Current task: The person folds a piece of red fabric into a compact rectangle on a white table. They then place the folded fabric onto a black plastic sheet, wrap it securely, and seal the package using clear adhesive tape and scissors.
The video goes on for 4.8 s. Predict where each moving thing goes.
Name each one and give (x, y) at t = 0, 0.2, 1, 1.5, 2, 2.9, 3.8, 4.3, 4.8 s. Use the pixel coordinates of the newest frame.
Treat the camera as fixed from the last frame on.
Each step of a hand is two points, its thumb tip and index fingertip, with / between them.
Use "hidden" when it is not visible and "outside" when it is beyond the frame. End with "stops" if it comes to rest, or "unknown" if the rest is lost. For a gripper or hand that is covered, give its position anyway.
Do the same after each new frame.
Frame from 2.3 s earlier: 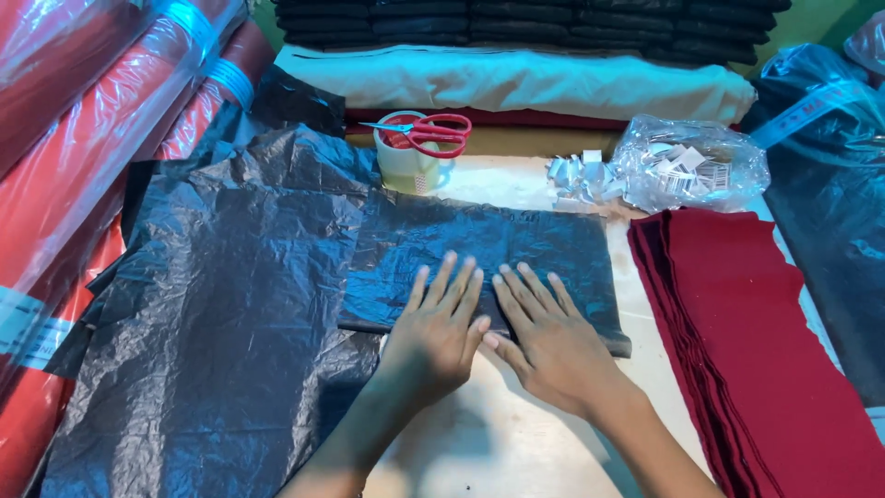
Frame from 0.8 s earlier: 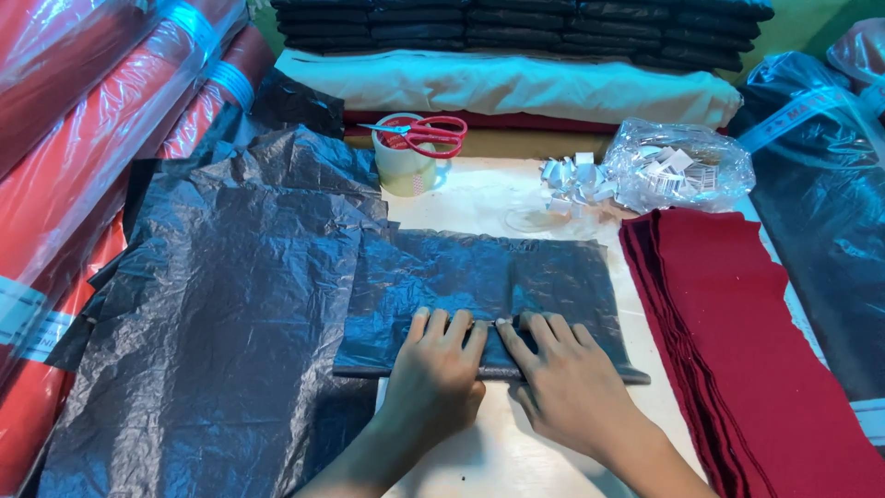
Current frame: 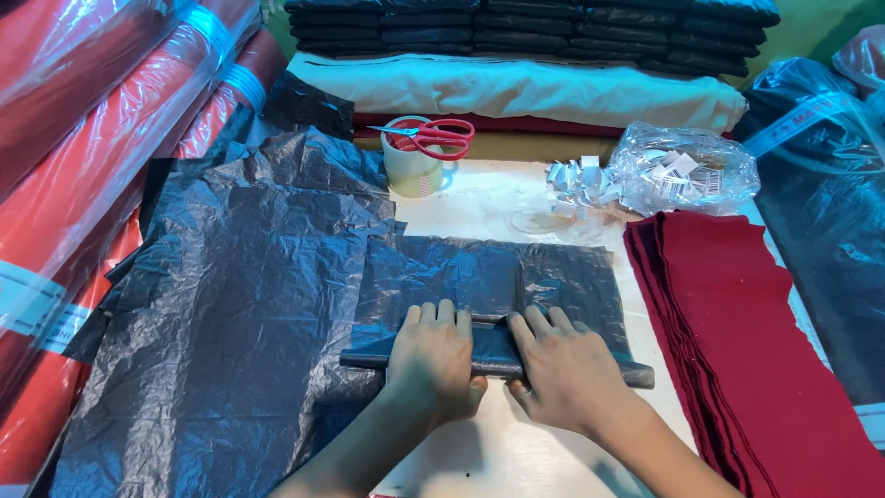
black plastic-wrapped package: (494, 315) (495, 312) (496, 310) (494, 307) (493, 292) (494, 284) stops
left hand: (487, 379)/(458, 331) (475, 372)/(469, 319) (477, 352)/(470, 331) (465, 353)/(466, 327) (465, 335)/(452, 323) (484, 307)/(465, 282) (514, 343)/(509, 282) (482, 332)/(444, 251) (474, 346)/(430, 270)
right hand: (508, 380)/(515, 326) (508, 375)/(512, 328) (515, 376)/(517, 325) (514, 374)/(518, 329) (529, 345)/(540, 350) (528, 317)/(526, 292) (509, 339)/(514, 280) (519, 344)/(558, 264) (534, 345)/(595, 283)

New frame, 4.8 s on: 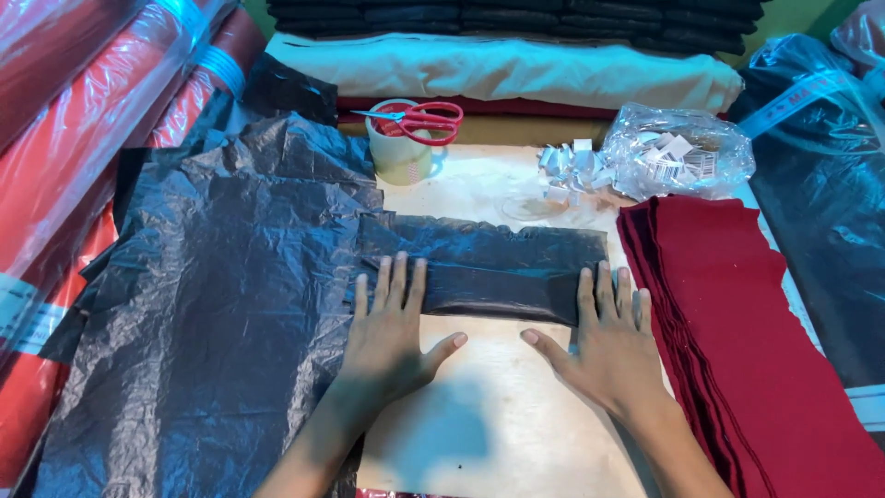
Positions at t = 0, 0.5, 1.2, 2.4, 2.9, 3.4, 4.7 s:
black plastic-wrapped package: (487, 273) (485, 270) (482, 278) (489, 289) (487, 290) (486, 289) (498, 300)
left hand: (466, 336)/(419, 259) (453, 329)/(407, 257) (459, 321)/(476, 286) (491, 303)/(493, 258) (491, 312)/(454, 243) (460, 318)/(417, 241) (472, 288)/(481, 264)
right hand: (526, 333)/(587, 269) (524, 336)/(573, 268) (517, 337)/(506, 296) (498, 308)/(496, 261) (535, 289)/(559, 245) (528, 313)/(567, 257) (530, 304)/(524, 276)

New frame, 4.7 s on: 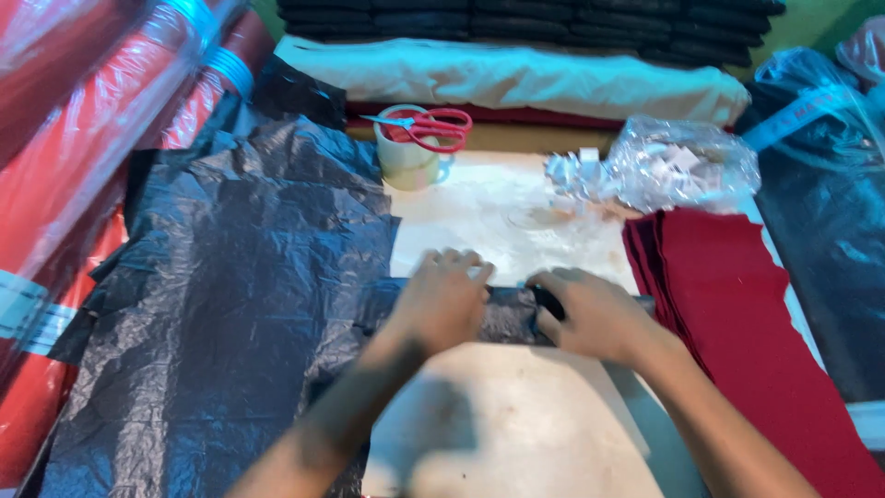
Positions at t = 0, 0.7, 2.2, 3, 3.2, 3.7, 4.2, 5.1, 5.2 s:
red-handled scissors: (420, 127) (420, 127) (564, 284) (603, 419) (593, 403) stops
clear tape roll: (405, 137) (405, 137) (455, 219) (502, 373) (512, 344) (528, 276) (556, 271) (540, 277) (540, 279)
left hand: (481, 300)/(490, 277) (489, 320)/(509, 315) (460, 267)/(451, 279) (488, 400)/(490, 391) (502, 380)/(497, 361) (534, 298)/(516, 308) (557, 307)/(532, 287) (553, 321)/(540, 321) (552, 321)/(538, 322)
right hand: (539, 318)/(532, 289) (557, 323)/(546, 321) (578, 350)/(584, 346) (568, 421)/(558, 405) (519, 372)/(515, 344) (558, 279)/(542, 297) (580, 287)/(594, 261) (578, 303)/(564, 302) (578, 307)/(560, 299)

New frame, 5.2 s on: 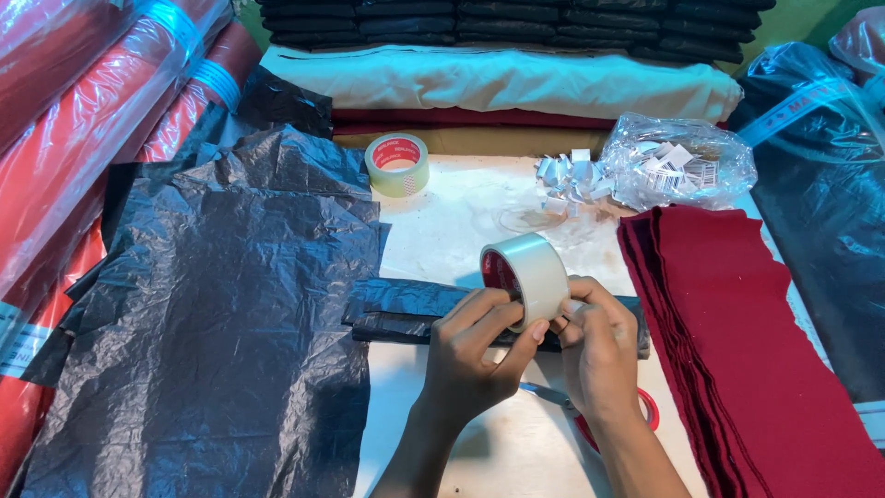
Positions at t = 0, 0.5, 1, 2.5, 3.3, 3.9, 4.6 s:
clear tape roll: (524, 281) (525, 278) (522, 276) (491, 269) (498, 268) (488, 262) (507, 347)
left hand: (538, 324)/(524, 325) (537, 319)/(524, 320) (537, 321)/(523, 320) (512, 316)/(505, 308) (517, 308)/(512, 278) (505, 299)/(501, 269) (539, 360)/(509, 303)
right hand: (568, 308)/(549, 300) (561, 307)/(545, 297) (566, 305)/(545, 292) (536, 301)/(547, 281) (545, 313)/(547, 311) (527, 324)/(530, 322) (542, 304)/(547, 297)

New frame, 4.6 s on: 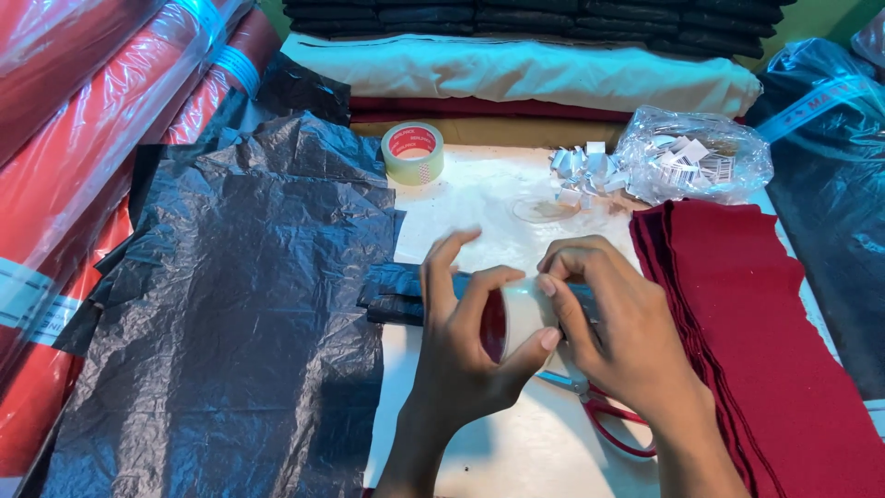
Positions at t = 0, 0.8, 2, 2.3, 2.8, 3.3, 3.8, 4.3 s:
red-handled scissors: (597, 404) (597, 404) (597, 404) (597, 404) (604, 403) (615, 406) (609, 412) (598, 405)
clear tape roll: (514, 326) (517, 391) (509, 410) (510, 424) (503, 420) (495, 417) (497, 422) (497, 425)
left hand: (546, 337)/(518, 284) (532, 383)/(495, 340) (517, 383)/(520, 333) (524, 399)/(527, 343) (519, 397)/(519, 341) (511, 394)/(514, 341) (518, 404)/(528, 349) (525, 410)/(533, 353)
right hand: (550, 286)/(555, 280) (539, 313)/(545, 323) (533, 328)/(536, 336) (555, 341)/(557, 333) (617, 428)/(603, 357) (626, 441)/(608, 374) (600, 448)/(573, 376) (593, 437)/(568, 374)

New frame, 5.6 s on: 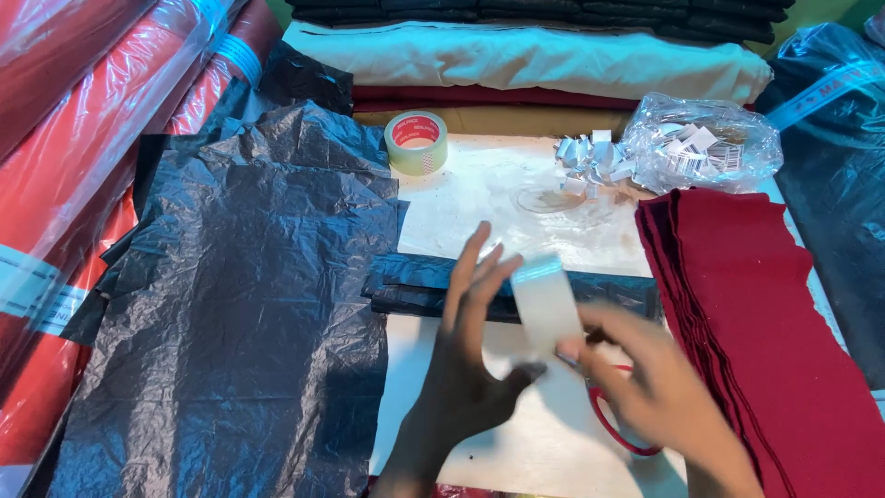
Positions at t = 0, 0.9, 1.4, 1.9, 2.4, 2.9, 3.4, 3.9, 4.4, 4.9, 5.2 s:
clear tape roll: (548, 306) (561, 221) stops
left hand: (545, 366)/(515, 259) (510, 305)/(505, 250) (503, 314)/(510, 297) (501, 321)/(509, 306) (514, 323)/(509, 304) (522, 331)/(508, 304) (521, 321)/(511, 298) (510, 325)/(514, 291) (530, 337)/(532, 296) (511, 341)/(502, 278) (511, 340)/(500, 277)
right hand: (565, 348)/(546, 319) (541, 269)/(534, 265) (538, 293)/(538, 301) (536, 304)/(540, 313) (525, 314)/(534, 313) (526, 317)/(525, 307) (524, 306)/(519, 290) (545, 319)/(542, 308) (545, 326)/(544, 312) (574, 323)/(569, 315) (591, 318)/(585, 311)

